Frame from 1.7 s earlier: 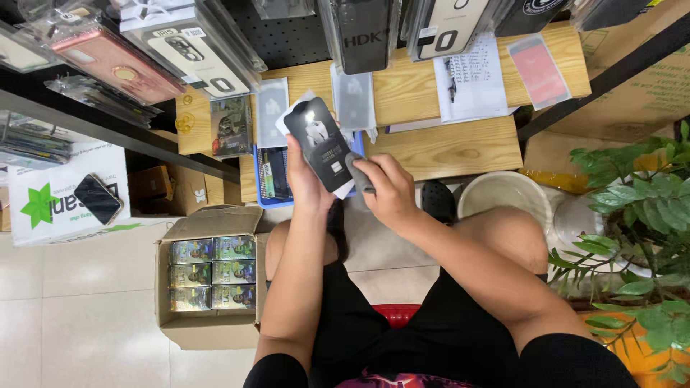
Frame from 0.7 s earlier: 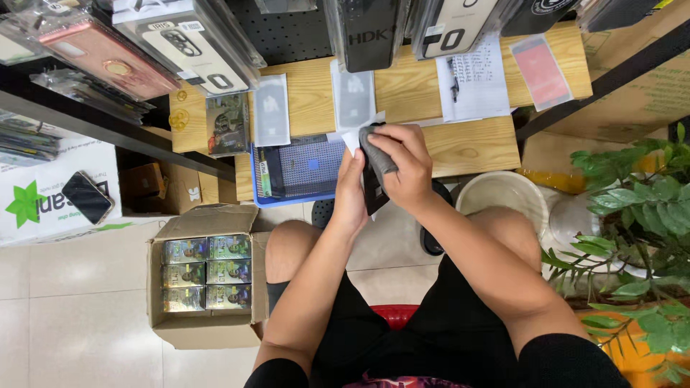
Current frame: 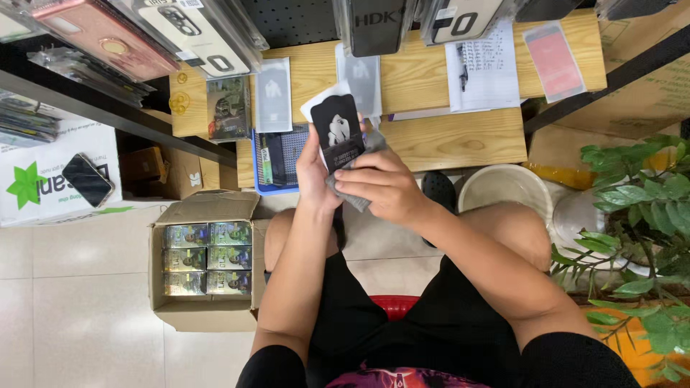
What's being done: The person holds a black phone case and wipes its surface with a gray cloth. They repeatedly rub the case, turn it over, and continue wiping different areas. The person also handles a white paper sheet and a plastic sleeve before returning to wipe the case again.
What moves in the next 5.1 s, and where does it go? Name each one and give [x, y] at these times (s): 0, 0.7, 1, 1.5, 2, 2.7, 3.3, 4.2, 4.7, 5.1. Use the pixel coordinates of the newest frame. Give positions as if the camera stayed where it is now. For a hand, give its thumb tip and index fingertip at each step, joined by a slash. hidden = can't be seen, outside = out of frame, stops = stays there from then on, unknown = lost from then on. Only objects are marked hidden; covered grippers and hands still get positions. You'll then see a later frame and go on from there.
black phone case with gorilla print: [340, 138] [345, 144] [381, 175] [336, 131] [318, 127] [336, 133] [326, 133] [383, 165] [354, 148] [325, 133]
gray cloth: [364, 167] [416, 132] [382, 125] [361, 146] [362, 186] [358, 180] [357, 187] [405, 129] [377, 151] [366, 166]
white paper sleeve: [333, 135] [349, 144] [371, 165] [325, 128] [310, 129] [323, 132] [313, 131] [373, 164] [346, 149] [317, 138]
left hand: [313, 131]/[349, 117] [321, 121]/[352, 105] [365, 133]/[375, 121] [311, 125]/[331, 108] [285, 116]/[299, 92] [311, 127]/[320, 102] [297, 125]/[303, 102] [366, 151]/[369, 126] [328, 132]/[336, 111] [299, 123]/[310, 102]
right hand: [348, 183]/[336, 187] [427, 107]/[425, 109] [376, 134]/[373, 115] [345, 181]/[332, 169] [367, 186]/[352, 181] [352, 171]/[349, 167] [353, 179]/[350, 176] [400, 120]/[405, 116] [382, 144]/[378, 139] [372, 156]/[365, 153]

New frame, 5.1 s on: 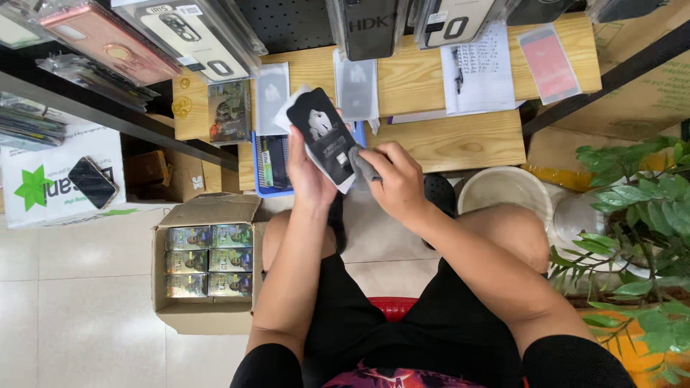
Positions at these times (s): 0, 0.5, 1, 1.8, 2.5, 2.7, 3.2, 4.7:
black phone case with gorilla print: [323, 136] [370, 159] [373, 173] [319, 142] [365, 171] [339, 124] [307, 138] [366, 158]
gray cloth: [363, 167] [381, 133] [369, 139] [399, 166] [365, 128] [350, 145] [383, 184] [400, 142]
white paper sleeve: [316, 140] [361, 154] [361, 159] [320, 140] [355, 155] [330, 128] [308, 136] [367, 158]
left hand: [298, 126]/[309, 106] [355, 141]/[355, 120] [356, 139]/[358, 120] [290, 125]/[318, 104] [351, 132]/[362, 114] [322, 128]/[337, 107] [272, 118]/[303, 98] [343, 129]/[378, 122]
right hand: [369, 157]/[361, 155] [378, 122]/[380, 116] [370, 134]/[364, 126] [404, 142]/[400, 141] [371, 140]/[359, 121] [349, 171]/[329, 156] [392, 162]/[383, 158] [411, 113]/[405, 101]

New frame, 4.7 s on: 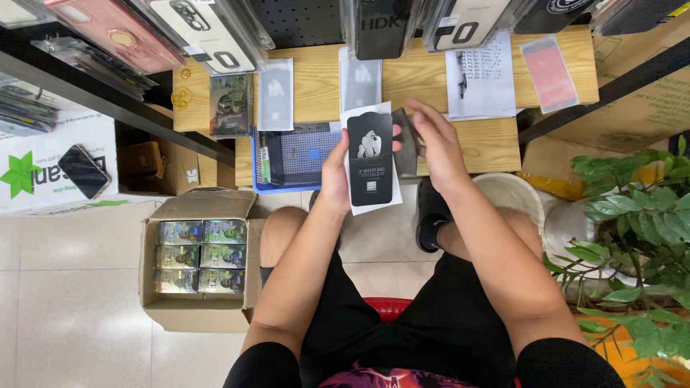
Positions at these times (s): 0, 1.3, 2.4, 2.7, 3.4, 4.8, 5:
black phone case with gorilla print: [370, 157] [358, 158] [360, 158] [386, 149] [444, 148] [360, 146] [364, 145]
gray cloth: [404, 142] [399, 143] [389, 150] [348, 146] hidden hidden hidden
white paper sleeve: [371, 157] [359, 157] [351, 157] [377, 138] [379, 169] [356, 155] [359, 151]
left hand: [349, 127]/[383, 122] [328, 132]/[373, 120] [334, 132]/[361, 116] [385, 146]/[388, 122] [361, 131]/[372, 136] [330, 124]/[344, 128] [341, 116]/[366, 113]
right hand: [416, 114]/[411, 102] [427, 112]/[416, 112] [419, 121]/[420, 105] [390, 141]/[394, 113] [478, 98]/[436, 89] [382, 145]/[376, 146] [386, 142]/[381, 142]

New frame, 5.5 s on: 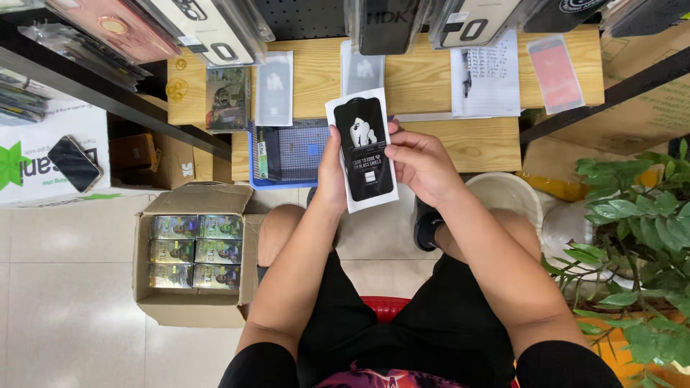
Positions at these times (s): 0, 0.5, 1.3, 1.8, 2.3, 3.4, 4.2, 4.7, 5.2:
black phone case with gorilla print: [363, 149] [347, 143] [347, 147] [337, 139] [362, 147] [323, 125] [388, 166] [350, 137] [385, 177]
gray cloth: hidden [390, 140] [392, 138] [415, 131] [427, 120] [348, 173] [410, 126] [373, 167] [393, 134]
white paper sleeve: [361, 150] [347, 145] [346, 148] [337, 141] [358, 149] [311, 119] [375, 158] [336, 132] [375, 155]
left hand: [332, 122]/[387, 118] [308, 118]/[372, 113] [314, 122]/[370, 120] [302, 118]/[357, 112] [337, 122]/[377, 116] [291, 114]/[327, 95] [379, 144]/[386, 129] [329, 118]/[346, 106] [380, 139]/[391, 132]
right hand: [387, 149]/[383, 145] [419, 116]/[422, 113] [399, 134]/[391, 125] [424, 116]/[429, 100] [432, 107]/[439, 104] [340, 192]/[328, 180] [416, 108]/[425, 109] [373, 152]/[380, 143] [394, 125]/[401, 120]

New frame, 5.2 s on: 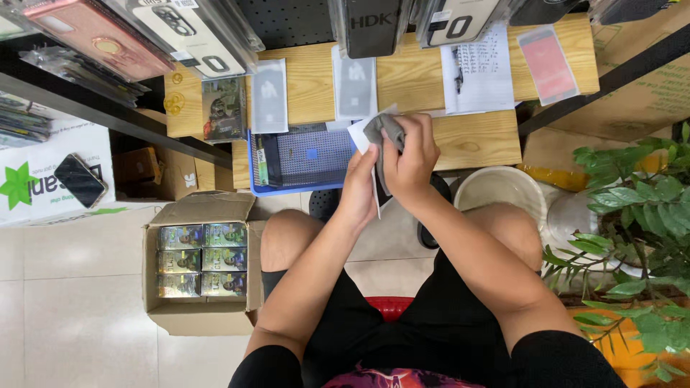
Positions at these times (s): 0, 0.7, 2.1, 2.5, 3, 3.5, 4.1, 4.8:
black phone case with gorilla print: [381, 178] [379, 164] [366, 169] [357, 168] [305, 138] [365, 175] [365, 176] [309, 136]
gray cloth: [384, 135] [404, 126] [372, 134] [371, 141] [344, 186] [374, 138] [370, 141] [337, 188]
white paper sleeve: [369, 156] [368, 161] [355, 161] [345, 155] [291, 136] [352, 160] [352, 163] [293, 138]
left hand: [372, 141]/[383, 132] [371, 142]/[385, 132] [353, 132]/[370, 128] [343, 141]/[359, 137] [270, 123]/[310, 103] [357, 135]/[369, 134] [358, 144]/[366, 137] [279, 133]/[312, 105]
right hand: [385, 126]/[391, 120] [405, 109]/[411, 107] [374, 139]/[368, 125] [362, 165]/[346, 156] [345, 208]/[327, 203] [364, 154]/[361, 136] [367, 165]/[356, 141] [338, 222]/[317, 208]

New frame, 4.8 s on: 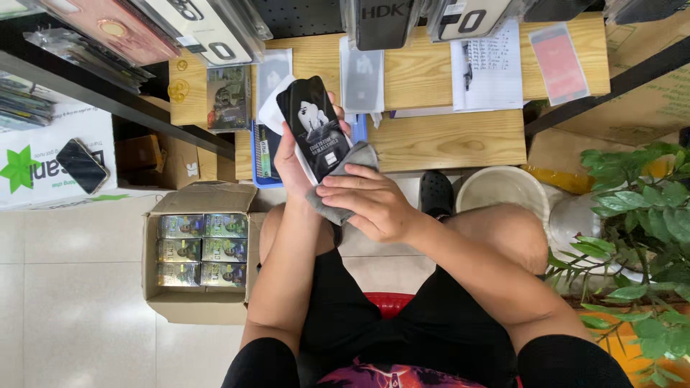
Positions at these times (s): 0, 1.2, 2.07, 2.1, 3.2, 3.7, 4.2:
black phone case with gorilla print: [316, 128] [370, 142] [374, 171] [370, 171] [375, 149] [345, 126] [314, 128]
gray cloth: [343, 181] [420, 104] [384, 127] [381, 131] [399, 112] [360, 154] [383, 189]
white paper sleeve: [300, 129] [361, 151] [363, 160] [361, 158] [365, 156] [331, 129] [312, 133]
left hand: [286, 123]/[320, 96] [354, 121]/[377, 113] [364, 135]/[377, 127] [362, 135]/[374, 127] [363, 131]/[373, 123] [323, 121]/[354, 112] [286, 116]/[316, 94]
right hand: [342, 215]/[321, 201] [423, 125]/[425, 100] [380, 151]/[369, 126] [377, 155]/[365, 131] [407, 129]/[404, 104] [347, 188]/[331, 168] [399, 162]/[389, 153]

